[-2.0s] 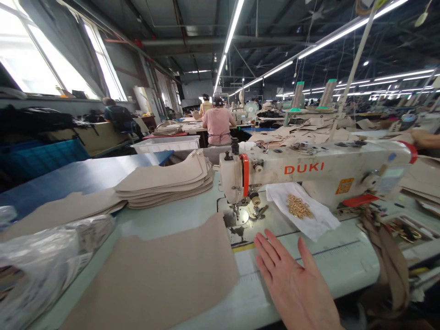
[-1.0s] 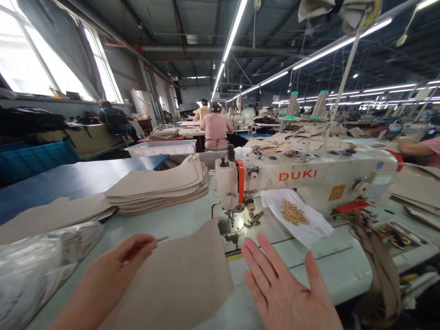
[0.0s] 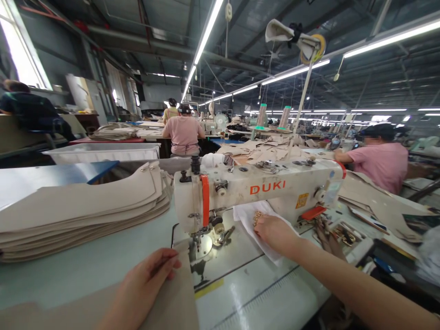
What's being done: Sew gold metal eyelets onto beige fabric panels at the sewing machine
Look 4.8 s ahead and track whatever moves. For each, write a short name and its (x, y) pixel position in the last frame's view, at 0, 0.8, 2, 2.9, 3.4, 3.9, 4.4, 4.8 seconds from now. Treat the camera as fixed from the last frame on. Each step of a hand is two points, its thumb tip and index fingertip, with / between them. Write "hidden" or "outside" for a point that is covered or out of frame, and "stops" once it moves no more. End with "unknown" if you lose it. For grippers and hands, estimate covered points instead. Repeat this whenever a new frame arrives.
small beige fabric strip: (173, 238) (190, 277) (182, 278) (181, 274) (180, 279) (180, 275) stops
gold metal eyelet: hidden (200, 277) (187, 274) stops
left hand: (176, 260)/(178, 260) (184, 279)/(189, 283) (180, 278)/(178, 282) (184, 268)/(184, 271) (179, 284)/(179, 283) (183, 281)/(171, 284) (182, 281)/(171, 280) (178, 282)/(169, 283)
right hand: (258, 234)/(258, 243) (213, 277)/(203, 283) (184, 280)/(194, 270) (182, 271)/(191, 273) (177, 298)/(185, 277) (189, 275)/(192, 283) (188, 277)/(190, 282) (190, 275)/(186, 280)

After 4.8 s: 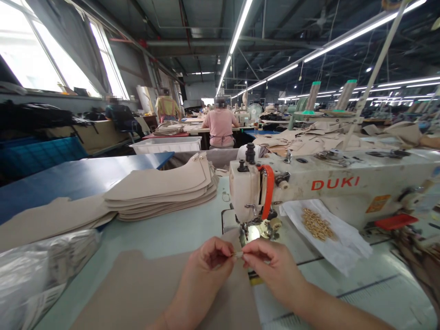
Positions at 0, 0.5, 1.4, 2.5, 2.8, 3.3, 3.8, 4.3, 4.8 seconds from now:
beige fabric panel: (164, 291) (166, 292) (159, 310) (163, 307) (163, 303) (163, 298) stops
left hand: (234, 261)/(227, 260) (228, 254)/(232, 243) (235, 263)/(239, 269) (237, 258)/(241, 269) (237, 259)/(241, 268) (236, 258)/(241, 269) (238, 259)/(242, 268) (238, 259)/(242, 268) (243, 258)/(244, 266)
right hand: (245, 258)/(242, 262) (251, 259)/(249, 264) (243, 260)/(244, 263) (253, 271)/(248, 269) (253, 274)/(248, 266) (252, 279)/(244, 260) (269, 327)/(258, 310) (248, 298)/(247, 295) (247, 301)/(247, 296)

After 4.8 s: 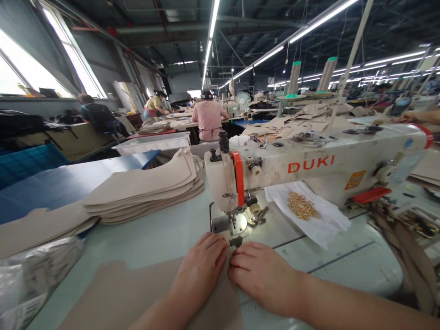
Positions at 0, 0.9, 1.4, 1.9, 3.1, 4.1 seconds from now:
beige fabric panel: (155, 295) (148, 302) (171, 269) (173, 265) (172, 276) (173, 263)
small beige fabric strip: (229, 247) (227, 245) (235, 227) (234, 224) (233, 230) (233, 226)
left hand: (227, 247)/(230, 254) (223, 254)/(232, 253) (233, 231)/(239, 232) (231, 226)/(237, 227) (229, 237)/(237, 229) (229, 233)/(235, 224)
right hand: (234, 285)/(233, 281) (232, 269)/(230, 266) (242, 247)/(240, 243) (241, 240)/(238, 239) (241, 251)/(238, 247) (240, 245)/(238, 244)

